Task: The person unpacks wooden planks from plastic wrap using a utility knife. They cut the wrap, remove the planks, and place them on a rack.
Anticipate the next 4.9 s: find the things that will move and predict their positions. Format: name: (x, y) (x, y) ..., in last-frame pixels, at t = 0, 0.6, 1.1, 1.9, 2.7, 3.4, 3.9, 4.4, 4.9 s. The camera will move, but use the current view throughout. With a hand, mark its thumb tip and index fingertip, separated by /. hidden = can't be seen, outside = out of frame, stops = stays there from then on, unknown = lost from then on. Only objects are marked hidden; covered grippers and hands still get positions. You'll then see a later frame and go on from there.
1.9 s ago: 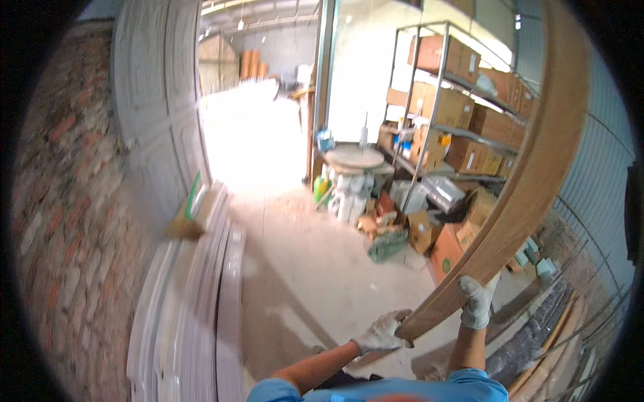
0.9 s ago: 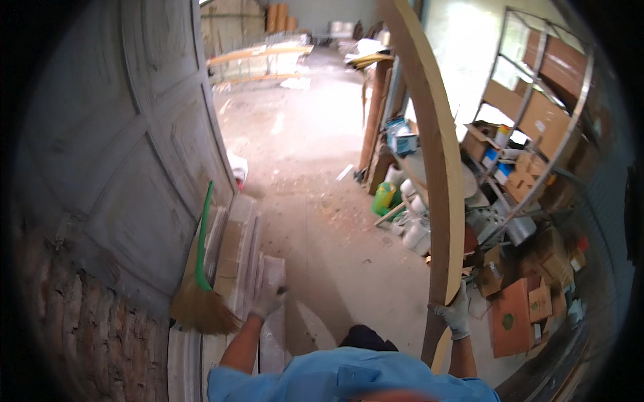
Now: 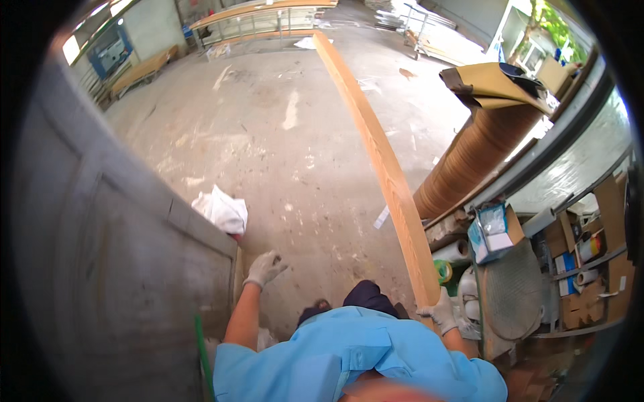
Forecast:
long light-brown wooden plank: (394, 191) (365, 88) (357, 53) (371, 18) (370, 6) outside outside (338, 1) (334, 4)
left hand: (285, 281)/(278, 275) (270, 171)/(267, 178) (284, 73)/(281, 77) (305, 59)/(303, 62) (331, 43)/(330, 46) (371, 6)/(369, 8) (358, 1)/(354, 2) outside (343, 0)/(340, 1)
right hand: (419, 316)/(434, 297) (378, 149)/(393, 143) (355, 90)/(367, 90) (369, 40)/(376, 41) (378, 21)/(382, 21) (372, 10)/(372, 10) (362, 7)/(361, 5) (366, 14)/(364, 13) (373, 14)/(370, 14)

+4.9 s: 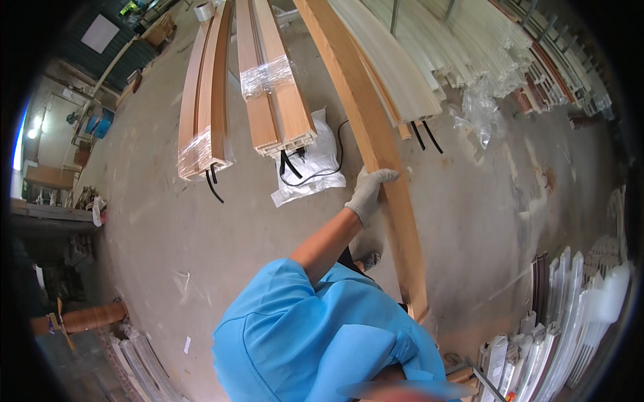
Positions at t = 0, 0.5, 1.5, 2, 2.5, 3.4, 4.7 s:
long light-brown wooden plank: (374, 141) (354, 111) (348, 95) (340, 89) (335, 81) (334, 82) (320, 62)
left hand: (394, 174)/(390, 163) (373, 137)/(372, 135) (400, 220)/(391, 204) (353, 114)/(353, 116) (383, 166)/(369, 159) (365, 131)/(349, 128) (427, 105)/(414, 96)
right hand: (407, 325)/(430, 308) (409, 321)/(430, 301) (360, 139)/(370, 127) (381, 214)/(398, 188) (340, 106)/(352, 96) (391, 138)/(380, 142) (491, 190)/(490, 193)

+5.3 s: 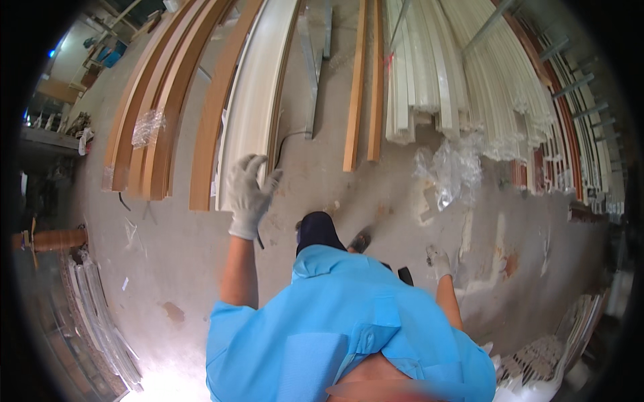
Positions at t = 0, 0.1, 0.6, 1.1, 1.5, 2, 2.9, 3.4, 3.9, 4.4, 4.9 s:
long light-brown wooden plank: (377, 75) (377, 75) (377, 75) (377, 75) (379, 125) (379, 108) (376, 77) (363, 69) (313, 58) (318, 107) (341, 131)
left hand: (279, 171)/(265, 155) (313, 170)/(301, 154) (366, 154)/(359, 158) (355, 164)/(350, 171) (355, 183)/(352, 190) (360, 159)/(354, 164) (381, 248)/(364, 260) (351, 249)/(334, 254) outside unknown
right hand: (425, 247)/(425, 247) (425, 229)/(425, 229) (391, 165)/(394, 164) (376, 153)/(380, 155) (370, 153)/(380, 154) (369, 153)/(379, 151) (368, 91)/(366, 100) (365, 66)/(360, 65) (352, 54)/(350, 22) (354, 100)/(332, 87) (359, 64)/(349, 76)

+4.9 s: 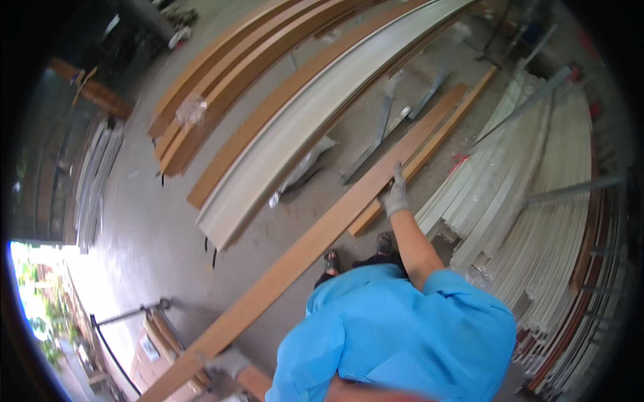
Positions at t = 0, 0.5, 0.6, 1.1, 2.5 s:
long light-brown wooden plank: (337, 221) (383, 209) (395, 198) (397, 183) (436, 136)
left hand: (192, 352)/(196, 339) (292, 339)/(262, 318) (289, 338)/(270, 315) (317, 294)/(302, 281) (404, 192)/(390, 182)
right hand: (402, 168)/(391, 169) (410, 167)/(409, 168) (417, 164)/(415, 166) (413, 160)/(418, 163) (419, 155)/(422, 160)

